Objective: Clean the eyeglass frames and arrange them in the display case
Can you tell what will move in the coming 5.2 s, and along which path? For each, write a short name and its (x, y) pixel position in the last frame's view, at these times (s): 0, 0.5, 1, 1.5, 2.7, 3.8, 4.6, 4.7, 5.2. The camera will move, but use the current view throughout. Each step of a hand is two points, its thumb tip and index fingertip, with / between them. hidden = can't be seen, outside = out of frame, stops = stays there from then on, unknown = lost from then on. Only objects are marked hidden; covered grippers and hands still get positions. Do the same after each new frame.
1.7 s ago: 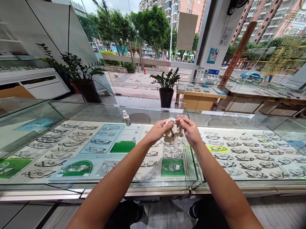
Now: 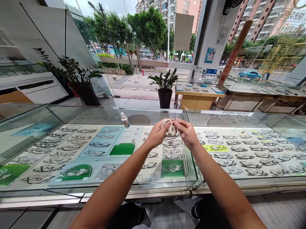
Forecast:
cream cleaning cloth: (170, 128) (169, 128) (169, 130) (167, 133) (139, 118) (138, 134) stops
clear-framed eyeglasses: (172, 123) (172, 123) (172, 123) (172, 123) (175, 117) (169, 124) (167, 118) stops
left hand: (173, 123)/(176, 123) (172, 123)/(175, 124) (171, 122)/(175, 123) (172, 123)/(177, 124) (143, 114)/(142, 115) (173, 127)/(167, 116) (166, 119)/(153, 115) stops
right hand: (175, 123)/(174, 123) (175, 123)/(173, 122) (174, 123)/(173, 122) (175, 122)/(174, 122) (181, 119)/(180, 120) (177, 124)/(178, 129) (175, 123)/(183, 115) stops

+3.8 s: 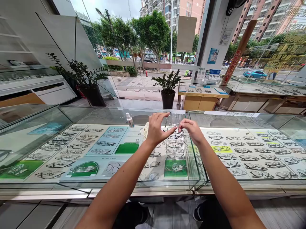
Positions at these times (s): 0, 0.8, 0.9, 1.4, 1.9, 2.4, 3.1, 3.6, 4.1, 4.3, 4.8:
left hand: (176, 127)/(170, 116) (169, 118)/(157, 114) (169, 119)/(157, 115) (170, 119)/(158, 115) (170, 120)/(159, 113) (170, 120)/(159, 113) (170, 120)/(160, 113) (171, 121)/(164, 112) (171, 124)/(170, 115) (173, 122)/(171, 125) (170, 122)/(171, 123)
right hand: (180, 124)/(181, 129) (177, 122)/(186, 115) (177, 122)/(186, 115) (178, 121)/(185, 115) (178, 121)/(186, 116) (177, 121)/(185, 116) (183, 118)/(183, 116) (187, 115)/(182, 118) (178, 125)/(178, 127) (177, 124)/(178, 126) (186, 117)/(190, 124)

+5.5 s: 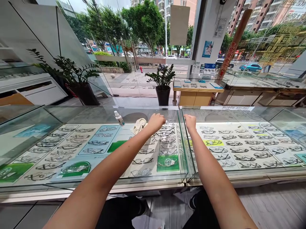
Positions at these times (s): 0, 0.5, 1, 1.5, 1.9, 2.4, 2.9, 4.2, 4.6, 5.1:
thin dark-framed eyeglasses: hidden hidden (165, 113) (160, 115) (159, 117) (159, 118) (160, 117) (164, 119) (160, 124) (157, 119)
left hand: (164, 122)/(163, 126) (165, 119)/(165, 120) (168, 113)/(164, 115) (159, 118)/(159, 120) (159, 121)/(159, 123) (159, 121)/(159, 123) (157, 120)/(157, 122) (161, 124)/(161, 125) (150, 115)/(150, 117) (157, 121)/(156, 123)
right hand: (184, 115)/(189, 121) (184, 115)/(188, 121) (183, 115)/(187, 121) (166, 117)/(171, 122) (160, 123)/(162, 120) (161, 123)/(164, 124) (170, 118)/(173, 116) (165, 120)/(167, 121) (170, 119)/(170, 122) (160, 125)/(161, 119)

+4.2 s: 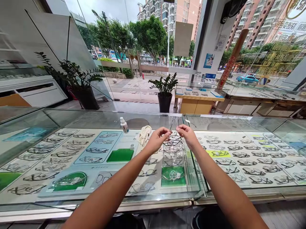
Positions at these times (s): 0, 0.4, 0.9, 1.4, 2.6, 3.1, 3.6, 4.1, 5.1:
small spray bottle: (124, 125) (124, 125) (124, 125) (124, 125) (138, 120) (148, 130) (155, 134) (155, 134) (154, 127)
thin dark-framed eyeglasses: (174, 128) (170, 133) (167, 127) (170, 126) (178, 126) (171, 130) (164, 136) (164, 137) (171, 132)
left hand: (172, 133)/(170, 134) (161, 123)/(159, 125) (168, 129)/(166, 131) (171, 132)/(170, 134) (144, 116)/(145, 119) (140, 116)/(151, 135) (162, 126)/(156, 139) (162, 127)/(155, 138) (162, 126)/(156, 130)
right hand: (176, 128)/(177, 130) (180, 128)/(180, 130) (171, 133)/(171, 128) (169, 135)/(168, 133) (178, 127)/(177, 126) (173, 129)/(172, 130) (166, 137)/(164, 140) (166, 138)/(164, 141) (175, 128)/(171, 131)

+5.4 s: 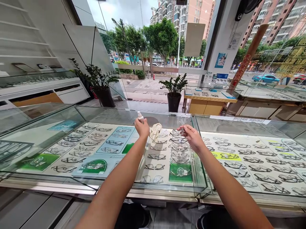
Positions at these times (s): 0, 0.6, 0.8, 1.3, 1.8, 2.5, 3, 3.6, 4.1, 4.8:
cream cleaning cloth: (155, 132) (155, 132) (155, 132) (157, 130) (161, 126) (170, 135) (169, 128) (177, 128) (177, 128) (179, 125)
thin dark-framed eyeglasses: (181, 130) (182, 132) (182, 132) (183, 131) (183, 131) (179, 133) (175, 134) (177, 133) stops
left hand: (145, 119)/(142, 118) (144, 122)/(137, 119) (149, 117)/(141, 112) (160, 130)/(156, 127) (162, 118)/(160, 121) (178, 129)/(173, 127) (177, 126)/(167, 120) (176, 124)/(168, 130) (178, 123)/(176, 124) (181, 125)/(177, 125)
right hand: (184, 126)/(180, 128) (184, 126)/(180, 128) (184, 126)/(181, 128) (184, 126)/(181, 128) (184, 126)/(181, 128) (179, 131)/(177, 133) (178, 133)/(178, 137) stops

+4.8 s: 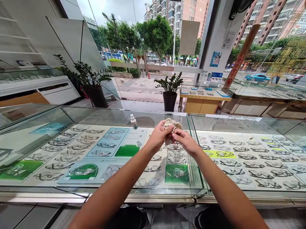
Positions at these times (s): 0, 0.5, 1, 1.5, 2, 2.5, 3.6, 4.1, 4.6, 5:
cream cleaning cloth: (171, 128) (171, 128) (171, 129) (172, 129) (172, 128) (173, 129) (173, 140) (175, 138) (176, 137) (173, 137)
thin dark-framed eyeglasses: (172, 132) (172, 133) (173, 132) (171, 134) (172, 133) (172, 133) (178, 130) stops
left hand: (175, 126)/(172, 125) (172, 124)/(168, 126) (175, 126)/(171, 132) (171, 123)/(170, 131) (171, 123)/(170, 128) (170, 122)/(171, 127) (183, 138)/(182, 132) (181, 134)/(183, 132) (181, 134)/(182, 133) (180, 133)/(179, 135)
right hand: (172, 135)/(173, 139) (172, 134)/(172, 138) (172, 134)/(172, 138) (171, 135)/(167, 140) (173, 134)/(170, 137) (172, 134)/(170, 138) (179, 128)/(174, 128) stops

